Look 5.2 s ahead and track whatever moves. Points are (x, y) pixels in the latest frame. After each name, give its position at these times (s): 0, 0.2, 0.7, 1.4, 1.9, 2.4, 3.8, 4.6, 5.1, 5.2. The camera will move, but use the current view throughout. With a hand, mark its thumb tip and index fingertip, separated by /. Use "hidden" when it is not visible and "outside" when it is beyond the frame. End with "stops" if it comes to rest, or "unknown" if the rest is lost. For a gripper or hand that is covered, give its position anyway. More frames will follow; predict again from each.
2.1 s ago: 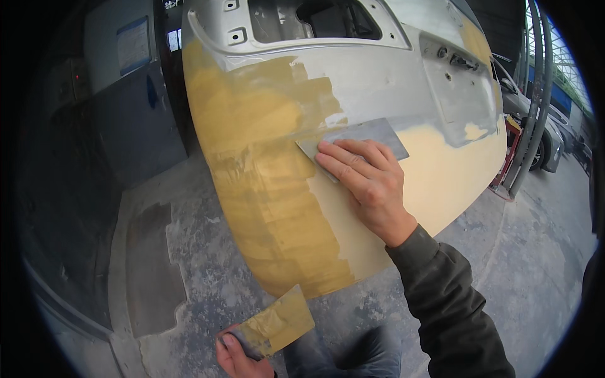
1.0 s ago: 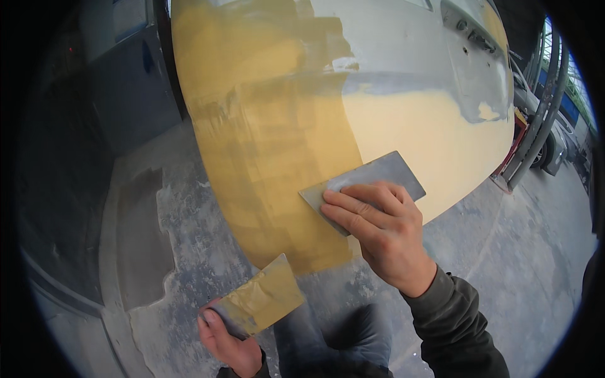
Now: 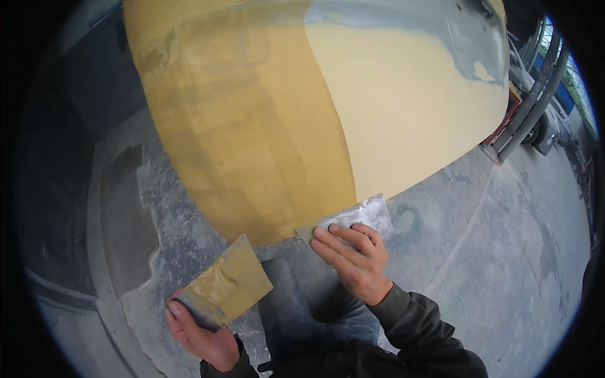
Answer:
rectangular metal spreader blade: (347, 225) (344, 230) (395, 251) (453, 253) (389, 275) (390, 53) (374, 108) (367, 209) (374, 237) (386, 242)
putty knife with yellow filler: (225, 286) (218, 296) (290, 279) (311, 256) (323, 262) (232, 280) (257, 270) (259, 284) (249, 309) (274, 316)
left hand: (165, 305)/(183, 289) (159, 318)/(177, 299) (226, 295)/(222, 278) (247, 261)/(262, 249) (254, 265)/(278, 251) (171, 293)/(188, 281) (187, 280)/(208, 272) (196, 294)/(211, 284) (189, 323)/(207, 311) (215, 324)/(230, 313)
right hand: (330, 252)/(316, 240) (330, 255)/(316, 242) (391, 261)/(390, 240) (437, 277)/(436, 262) (367, 309)/(350, 306) (375, 84)/(354, 52) (366, 142)/(340, 123) (353, 235)/(339, 222) (367, 254)/(357, 241) (386, 261)/(378, 248)

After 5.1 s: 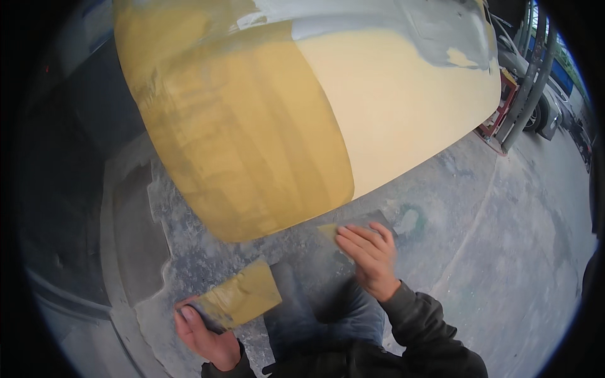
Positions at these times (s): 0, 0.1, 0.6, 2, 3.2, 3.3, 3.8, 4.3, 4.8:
rectangular metal spreader blade: (356, 232) (364, 235) (377, 257) (341, 45) (362, 121) (363, 126) (366, 191) (367, 224) (355, 276)
putty knife with yellow filler: (236, 299) (259, 306) (287, 273) (214, 266) (255, 265) (256, 266) (264, 271) (256, 294) (305, 291)
left hand: (182, 308)/(199, 300) (205, 309)/(219, 302) (240, 271)/(255, 266) (165, 279)/(188, 272) (228, 272)/(211, 261) (231, 273)/(210, 260) (203, 279)/(220, 272) (196, 305)/(213, 293) (269, 280)/(277, 273)
right hand: (351, 250)/(338, 237) (366, 255)/(355, 242) (375, 267)/(364, 256) (330, 67)/(309, 49) (357, 147)/(335, 134) (358, 153)/(337, 140) (353, 217)/(341, 204) (361, 241)/(346, 229) (361, 288)/(343, 281)

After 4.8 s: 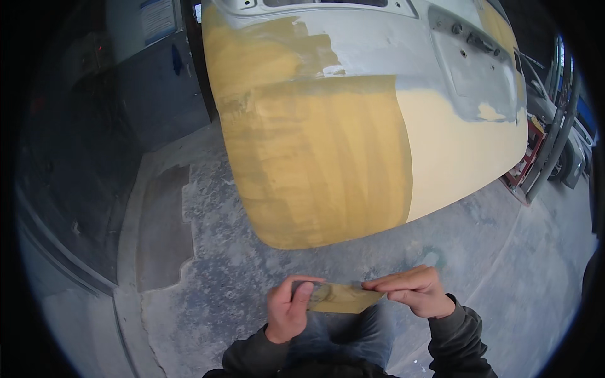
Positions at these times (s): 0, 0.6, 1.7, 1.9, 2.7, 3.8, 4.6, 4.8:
rectangular metal spreader blade: (383, 286) (430, 96) (426, 204) (420, 221) (390, 296) (433, 105) (425, 94) (424, 102)
putty knife with yellow filler: (337, 298) (284, 291) (317, 288) (315, 291) (342, 304) (276, 268) (284, 261) (296, 259)
left hand: (308, 283)/(315, 280) (238, 281)/(248, 276) (264, 271)/(275, 275) (262, 275)/(274, 279) (311, 285)/(317, 287) (230, 266)/(243, 263) (243, 259)/(252, 262) (250, 254)/(266, 259)
right hand: (386, 297)/(373, 289) (422, 113)/(409, 93) (415, 224)/(407, 213) (408, 240)/(402, 229) (389, 303)/(377, 295) (422, 122)/(414, 104) (416, 111)/(404, 95) (419, 119)/(403, 106)

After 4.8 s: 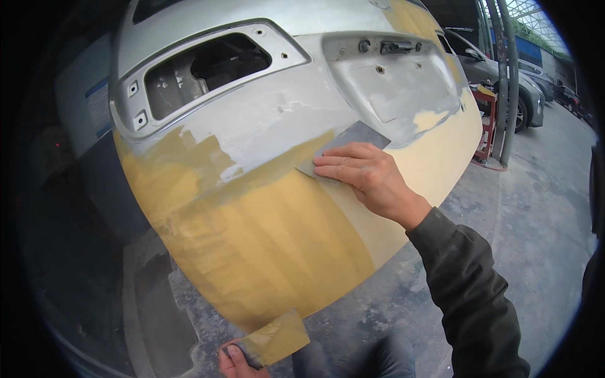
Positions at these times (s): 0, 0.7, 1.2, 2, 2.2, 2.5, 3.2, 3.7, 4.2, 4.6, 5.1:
rectangular metal spreader blade: (343, 153) (371, 199) (387, 248) (392, 340) (376, 339) (396, 148) (393, 190) (404, 241) (406, 269) (374, 342) (375, 241)
putty knife with yellow filler: (271, 341) (285, 342) (289, 346) (346, 354) (309, 345) (273, 359) (287, 354) (293, 356) (293, 367) (308, 361) (283, 367)
left hand: (227, 347)/(245, 346) (260, 349)/(244, 339) (266, 352)/(247, 339) (311, 347)/(317, 345) (257, 344)/(270, 342) (242, 364)/(226, 357) (248, 354)/(245, 343) (238, 352)/(252, 351) (239, 365)/(253, 363) (264, 359)/(275, 358) (232, 367)/(246, 366)
right hand: (344, 174)/(322, 168) (372, 223)/(351, 217) (382, 268)/(369, 263) (396, 337)/(382, 332) (390, 332)/(372, 327) (393, 168)/(376, 156) (395, 211)/(377, 206) (402, 261)/(387, 256) (403, 282)/(393, 273) (383, 348)/(365, 345) (374, 264)/(353, 257)

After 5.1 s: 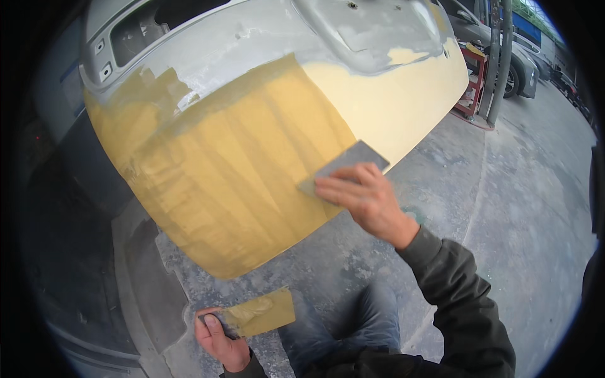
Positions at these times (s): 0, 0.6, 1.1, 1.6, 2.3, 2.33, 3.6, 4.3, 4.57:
rectangular metal spreader blade: (344, 171) (359, 229) (305, 223) (213, 34) (210, 63) (213, 67) (277, 61) (293, 61) (285, 95)
putty knife with yellow filler: (255, 315) (258, 275) (215, 268) (201, 285) (199, 282) (201, 281) (203, 287) (208, 283) (227, 281)
left hand: (203, 316)/(219, 315) (210, 284)/(225, 278) (176, 284)/(190, 276) (164, 301)/(176, 289) (175, 299)/(175, 289) (173, 297)/(176, 287) (172, 299)/(182, 293) (168, 294)/(185, 284) (180, 282)/(197, 278)
right hand: (344, 197)/(321, 188) (361, 253)/(342, 245) (311, 255)/(279, 256) (211, 56)/(187, 52) (212, 84)/(183, 83) (215, 89)/(186, 88) (277, 79)/(252, 71) (291, 84)/(269, 76) (288, 134)/(254, 114)

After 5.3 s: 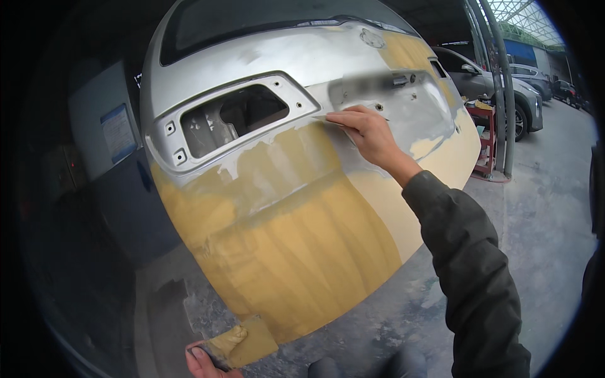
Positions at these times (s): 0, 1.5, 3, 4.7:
rectangular metal spreader blade: (348, 117) hidden (327, 244) (357, 348)
putty knife with yellow filler: (241, 345) (237, 339) (258, 344) (328, 369)
left hand: (205, 353)/(199, 342) (191, 343)/(208, 342) (213, 350)/(226, 345) (305, 362)/(312, 357)
right hand: (341, 126)/(329, 119) (339, 244)/(319, 237) (336, 253)/(330, 243) (364, 353)/(355, 348)

